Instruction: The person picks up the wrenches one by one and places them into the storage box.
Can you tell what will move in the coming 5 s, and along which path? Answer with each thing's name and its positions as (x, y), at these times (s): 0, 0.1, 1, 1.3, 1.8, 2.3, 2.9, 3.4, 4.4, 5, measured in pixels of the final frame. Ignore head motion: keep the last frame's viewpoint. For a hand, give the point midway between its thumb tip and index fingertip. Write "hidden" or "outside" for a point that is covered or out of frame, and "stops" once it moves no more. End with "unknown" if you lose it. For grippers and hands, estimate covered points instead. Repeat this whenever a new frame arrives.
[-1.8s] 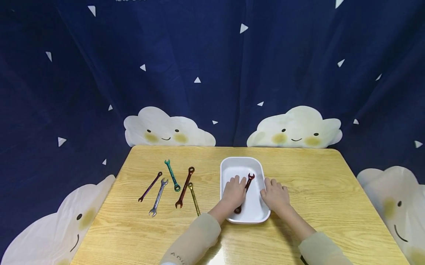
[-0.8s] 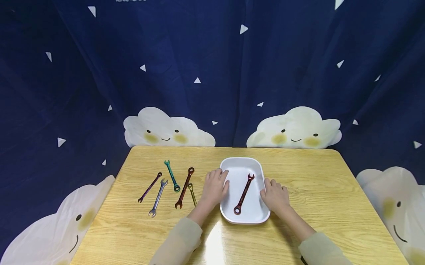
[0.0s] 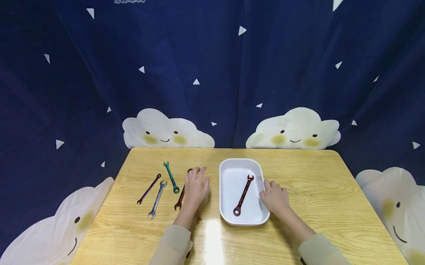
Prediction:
left hand: (209, 173) (206, 172) (185, 174) (179, 176) (171, 181) (167, 184) (165, 188) stops

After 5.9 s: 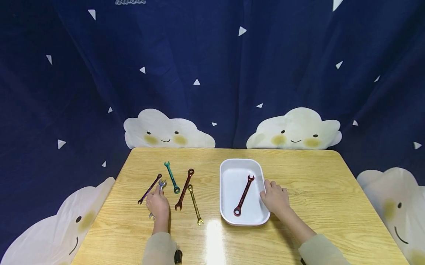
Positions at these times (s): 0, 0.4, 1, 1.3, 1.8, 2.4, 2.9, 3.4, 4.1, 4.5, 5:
silver open-end wrench: (157, 199) (159, 197) (166, 192) (170, 190) (181, 189) (190, 187) (196, 186) (205, 185) (218, 181) (223, 180) (227, 179)
left hand: (162, 187) (164, 186) (172, 180) (177, 179) (187, 177) (196, 175) (204, 174) (212, 173) (224, 169) (230, 168) (234, 168)

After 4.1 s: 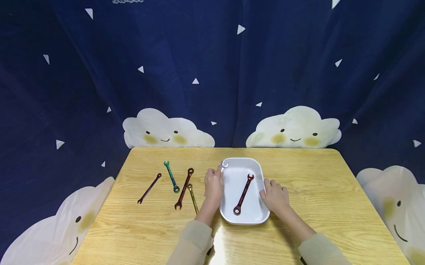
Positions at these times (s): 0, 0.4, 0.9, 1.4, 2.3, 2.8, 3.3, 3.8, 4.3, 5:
silver open-end wrench: (217, 180) (223, 180) (227, 178) (231, 178) (234, 181) (234, 185) stops
left hand: (224, 168) (229, 168) (234, 167) (238, 167) (242, 170) (242, 173) (240, 177) stops

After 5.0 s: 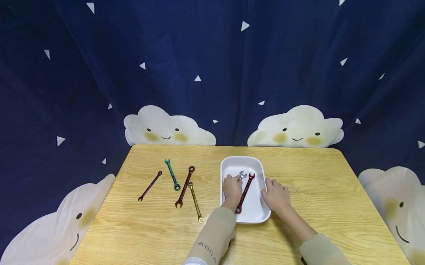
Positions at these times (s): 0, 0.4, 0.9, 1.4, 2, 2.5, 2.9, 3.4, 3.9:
left hand: (243, 178) (243, 179) (243, 175) (243, 171) (238, 169) (229, 170) (219, 173) (210, 177) (202, 182)

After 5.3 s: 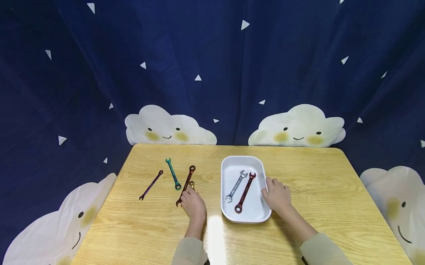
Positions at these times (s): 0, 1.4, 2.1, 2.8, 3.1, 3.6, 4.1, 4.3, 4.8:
gold combination wrench: (196, 202) (194, 200) (195, 198) (199, 192) (201, 189) (209, 186) (219, 183) (223, 182) (228, 181)
left hand: (196, 191) (198, 189) (200, 186) (205, 180) (208, 178) (215, 174) (225, 171) (229, 171) (235, 171)

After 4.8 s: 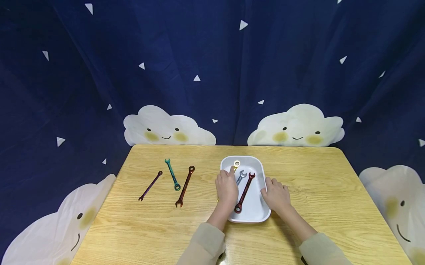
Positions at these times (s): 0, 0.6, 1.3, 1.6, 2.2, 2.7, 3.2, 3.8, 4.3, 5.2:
gold combination wrench: (228, 181) (236, 184) (240, 191) (241, 192) stops
left hand: (235, 171) (244, 174) (248, 180) (250, 183) (251, 185) (251, 187) (251, 187) (251, 187) (251, 186) (250, 180)

